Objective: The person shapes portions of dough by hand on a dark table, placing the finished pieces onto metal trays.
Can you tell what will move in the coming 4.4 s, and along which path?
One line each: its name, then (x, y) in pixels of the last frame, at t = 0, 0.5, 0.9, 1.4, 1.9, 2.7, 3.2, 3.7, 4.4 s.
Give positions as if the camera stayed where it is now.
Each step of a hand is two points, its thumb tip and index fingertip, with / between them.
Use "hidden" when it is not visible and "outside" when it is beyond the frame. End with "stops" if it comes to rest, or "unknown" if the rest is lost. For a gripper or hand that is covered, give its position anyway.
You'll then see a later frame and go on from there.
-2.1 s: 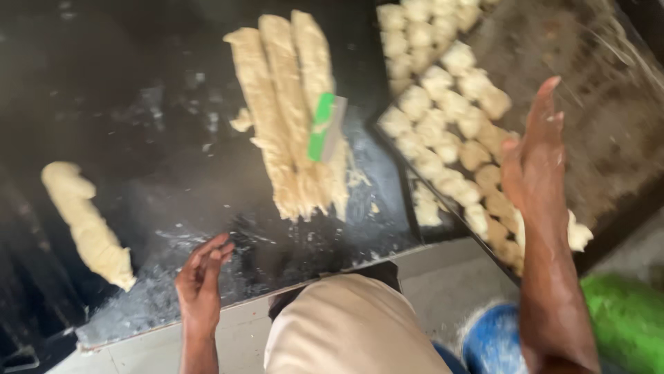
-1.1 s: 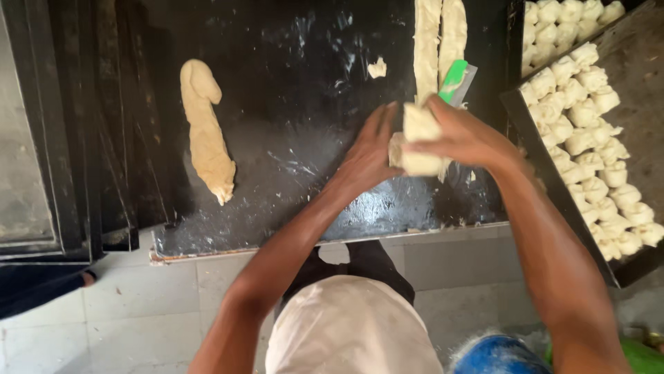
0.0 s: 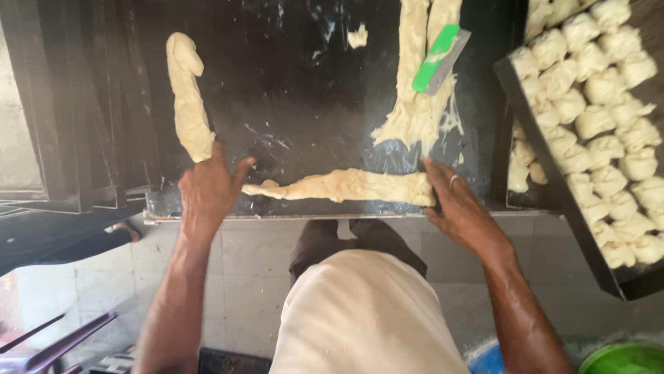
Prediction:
green-handled dough scraper: (440, 59) (440, 59) (440, 59) (440, 59) (440, 59) (459, 10) (224, 190) (230, 194) (374, 182)
long dough strip: (342, 186) (367, 190) (372, 196) (378, 191) (337, 180) (315, 185) (342, 195) (380, 185) (380, 185)
small dough piece: hidden hidden hidden hidden hidden hidden hidden (172, 208) (234, 205)
left hand: (253, 162)/(223, 149) (371, 219)/(357, 165) (341, 213)/(325, 175) (317, 212)/(313, 186) (241, 198)/(242, 173) (204, 188)/(202, 172) (197, 221)/(158, 186) (177, 211)/(164, 193) (242, 223)/(242, 188)
right hand: (427, 214)/(429, 165) (449, 219)/(465, 173) (435, 242)/(472, 177) (357, 227)/(392, 171) (231, 237)/(257, 176) (437, 35)/outside (215, 173)/(218, 152) (228, 187)/(225, 166) (371, 174)/(380, 156)

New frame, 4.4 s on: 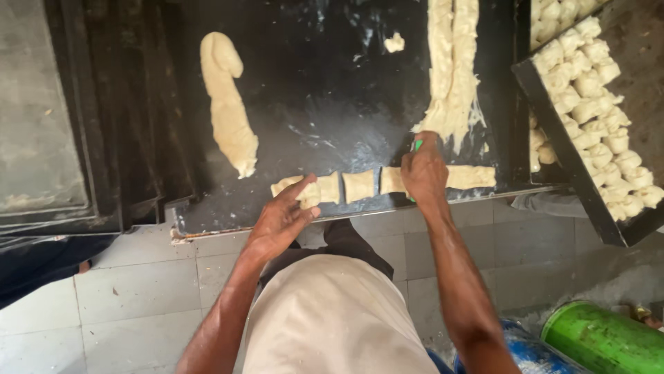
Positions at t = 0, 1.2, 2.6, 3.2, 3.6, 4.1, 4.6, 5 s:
green-handled dough scraper: (417, 166) (460, 88) stops
small dough piece: (306, 191) (392, 156) (354, 150) (472, 135) (604, 104) (604, 89) stops
small dough piece: hidden (457, 161) (457, 161) (457, 161) (457, 161) (435, 163) (376, 77) (388, 132)
small dough piece: hidden (482, 161) (482, 161) (482, 161) (482, 161) (459, 162) (409, 130) (361, 99)
left hand: (317, 208)/(312, 174) (405, 159)/(394, 134) (354, 152)/(361, 135) (470, 125)/(471, 136) (547, 93)/(557, 79) (429, 176)/(441, 165) (381, 80)/(371, 66) (386, 131)/(389, 113)
right hand: (416, 159)/(428, 140) (513, 120)/(511, 100) (378, 164)/(374, 150) (486, 146)/(492, 132) (617, 100)/(614, 98) (445, 185)/(458, 173) (361, 119)/(352, 112) (411, 144)/(407, 136)

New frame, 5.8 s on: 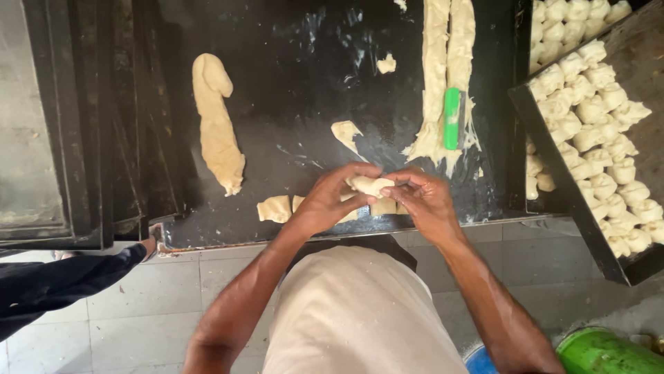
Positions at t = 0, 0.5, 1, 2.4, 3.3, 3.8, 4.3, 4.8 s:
small dough piece: (370, 186) (430, 181) (613, 174) hidden hidden (639, 129) stops
small dough piece: (382, 206) hidden hidden (291, 177) (357, 185) (418, 166) (587, 187) hidden
left hand: (370, 199)/(373, 172) (418, 189)/(421, 180) (509, 163)/(537, 145) (291, 191)/(289, 178) (351, 198)/(358, 169) (408, 172)/(411, 164) (503, 147)/(521, 126) (310, 169)/(316, 156)
right hand: (386, 187)/(384, 170) (440, 188)/(443, 166) (628, 182)/(623, 167) (329, 193)/(319, 179) (364, 193)/(362, 179) (422, 192)/(426, 175) (587, 201)/(584, 180) (631, 169)/(617, 162)

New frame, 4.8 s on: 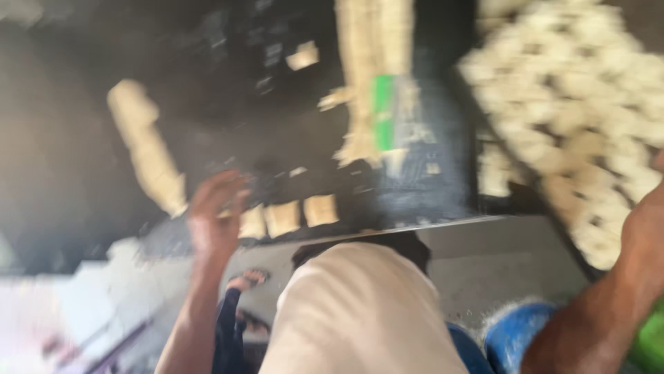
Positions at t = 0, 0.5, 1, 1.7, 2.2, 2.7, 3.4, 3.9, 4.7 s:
small dough piece: (321, 210) (270, 183) (242, 220) (333, 206) outside hidden hidden hidden hidden
small dough piece: hidden (254, 162) (263, 114) stops
small dough piece: (282, 218) (282, 218) (282, 218) (282, 218) (282, 218) (240, 215) (201, 233) (172, 248) (273, 364)
left hand: (241, 193)/(244, 179) (215, 177)/(227, 182) (260, 214)/(276, 192) (331, 209)/(350, 198) (363, 161)/(378, 148) (245, 226)/(247, 211) (207, 239)/(213, 219) (205, 235)/(224, 214) (263, 205)/(266, 189)
right hand: (655, 163)/(639, 150) (280, 195)/(276, 194) (251, 229)/(239, 216) (336, 240)/(336, 216) (650, 217)/(663, 185) unknown

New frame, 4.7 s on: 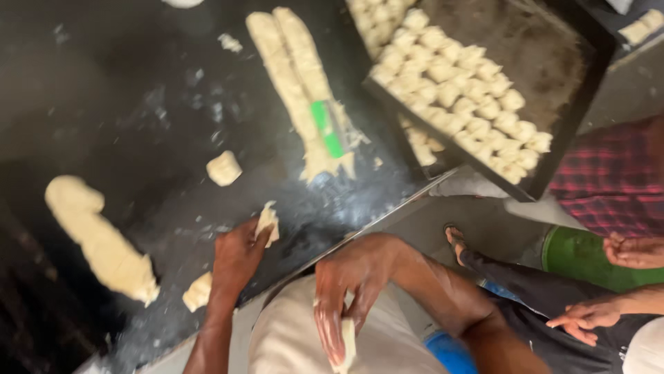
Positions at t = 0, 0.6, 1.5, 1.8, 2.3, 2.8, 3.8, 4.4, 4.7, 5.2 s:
green-handled dough scraper: (330, 129) (330, 129) (330, 129) (330, 129) (330, 129) (330, 129) (330, 129) (330, 129) (330, 129) (361, 138)
small dough piece: (343, 345) (433, 146) hidden hidden hidden hidden hidden hidden hidden hidden
small dough piece: (198, 292) (198, 292) (198, 292) (203, 291) (139, 353) outside (255, 270) (304, 231) (324, 209) (594, 148)
left hand: (269, 231)/(266, 218) (416, 162)/(435, 147) (228, 295)/(212, 279) (194, 306)/(194, 289) (142, 359)/(125, 352) outside (251, 286)/(260, 260) (298, 239)/(295, 217) (321, 209)/(332, 194) (400, 139)/(391, 109)
right hand: (303, 222)/(296, 204) (435, 159)/(437, 145) (484, 112)/(479, 110) (310, 186)/(298, 171) (197, 314)/(194, 308) (176, 345)/(148, 347) (261, 272)/(264, 258) (306, 235)/(296, 205) (340, 227)/(327, 210) (606, 138)/(600, 137)

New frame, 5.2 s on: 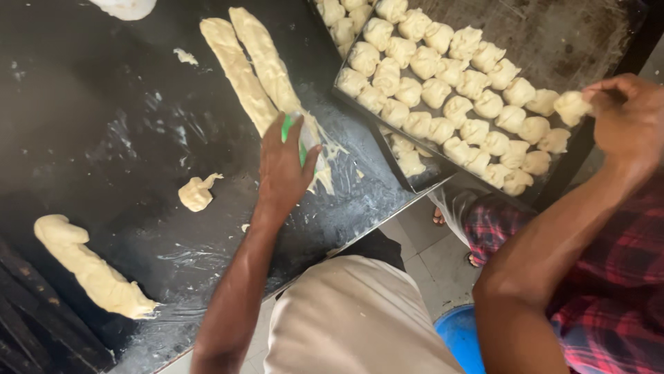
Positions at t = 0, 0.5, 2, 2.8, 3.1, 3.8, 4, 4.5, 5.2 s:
green-handled dough scraper: (299, 140) (287, 181) (182, 200) (182, 200) (182, 200) (182, 200) (175, 205) (209, 258) (188, 324)
long dough strip: (247, 93) (247, 93) (235, 279) (250, 286) (229, 317) (202, 341) (198, 340) (198, 343) (205, 363)
left hand: (320, 148)/(303, 117) (292, 142)/(267, 146) (208, 334)/(179, 308) (245, 307)/(216, 295) (203, 353)/(180, 345) outside outside outside outside

